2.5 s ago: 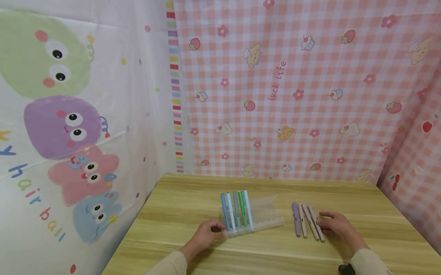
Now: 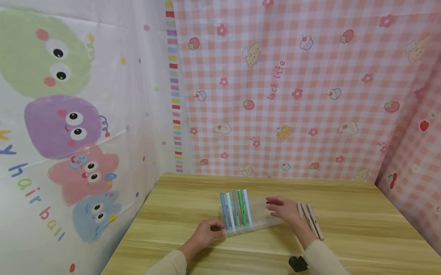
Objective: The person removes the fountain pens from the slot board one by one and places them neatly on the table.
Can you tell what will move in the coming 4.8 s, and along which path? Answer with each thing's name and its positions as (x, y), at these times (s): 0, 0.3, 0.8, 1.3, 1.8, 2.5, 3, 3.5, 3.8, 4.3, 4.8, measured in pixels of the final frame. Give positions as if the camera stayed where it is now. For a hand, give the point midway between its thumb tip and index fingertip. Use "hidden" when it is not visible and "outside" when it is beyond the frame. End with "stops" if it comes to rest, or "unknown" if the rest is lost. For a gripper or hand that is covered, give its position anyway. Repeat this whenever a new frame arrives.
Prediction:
light blue fountain pen: (247, 207) (247, 207) (247, 207) (247, 206) (247, 206) (252, 199) (267, 197) (282, 195) (291, 198) (305, 200) (321, 207)
right hand: (264, 199) (256, 201) (249, 204) (246, 206) (246, 207) (250, 197) (264, 193) (278, 192) (287, 194) (300, 196) (315, 203)

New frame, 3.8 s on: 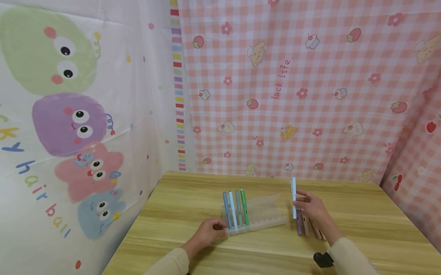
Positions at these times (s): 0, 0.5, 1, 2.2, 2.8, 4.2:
light blue fountain pen: (294, 198) (308, 201) (324, 208) (324, 221) stops
right hand: (290, 194) (304, 197) (319, 204) (320, 214) (320, 214) (286, 197)

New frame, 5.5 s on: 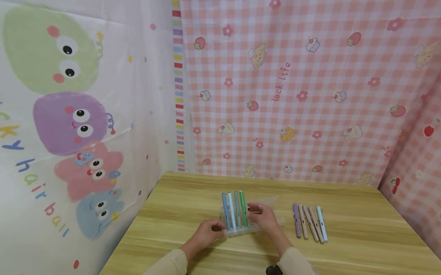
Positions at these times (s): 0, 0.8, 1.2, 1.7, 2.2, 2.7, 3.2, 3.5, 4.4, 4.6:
green fountain pen: (244, 209) (244, 209) (245, 205) (254, 200) (275, 200) (299, 203) (319, 210) (327, 216) (333, 223) (329, 225)
right hand: (246, 206) (242, 207) (243, 202) (252, 195) (272, 195) (294, 197) (314, 204) (321, 209) (325, 216) (325, 217)

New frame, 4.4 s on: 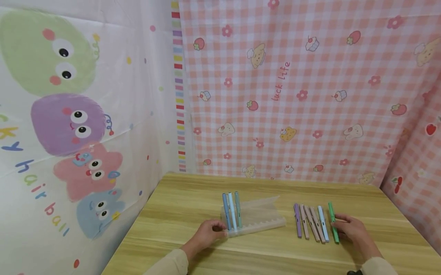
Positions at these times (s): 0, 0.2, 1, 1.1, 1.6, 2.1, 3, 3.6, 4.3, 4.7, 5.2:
right hand: (326, 215) (326, 217) (324, 219) (324, 219) (324, 215) (314, 202) (271, 198) (251, 206) (240, 208) stops

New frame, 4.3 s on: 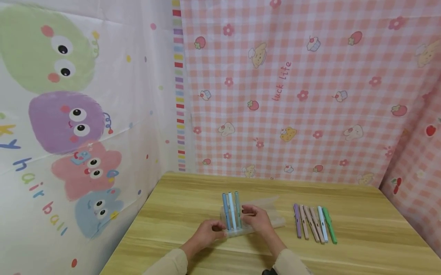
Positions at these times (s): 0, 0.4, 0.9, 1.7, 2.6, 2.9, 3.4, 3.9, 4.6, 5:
grey-green fountain pen: (238, 209) (238, 209) (238, 208) (244, 203) (279, 198) (289, 198) (313, 200) (332, 209) (340, 222) (339, 224)
right hand: (239, 208) (237, 209) (236, 209) (242, 199) (275, 190) (286, 192) (308, 195) (326, 204) (333, 215) (332, 217)

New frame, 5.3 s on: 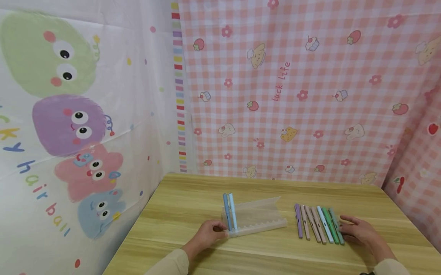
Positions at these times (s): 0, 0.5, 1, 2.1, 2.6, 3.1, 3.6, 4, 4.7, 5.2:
light blue fountain pen: (233, 211) (233, 211) (233, 211) (233, 211) (233, 211) (233, 211) (233, 211) (233, 211) (234, 207) (242, 202)
right hand: (333, 218) (333, 217) (332, 209) (282, 201) (262, 205) (244, 209) (234, 210) (231, 210) (233, 205) (240, 199)

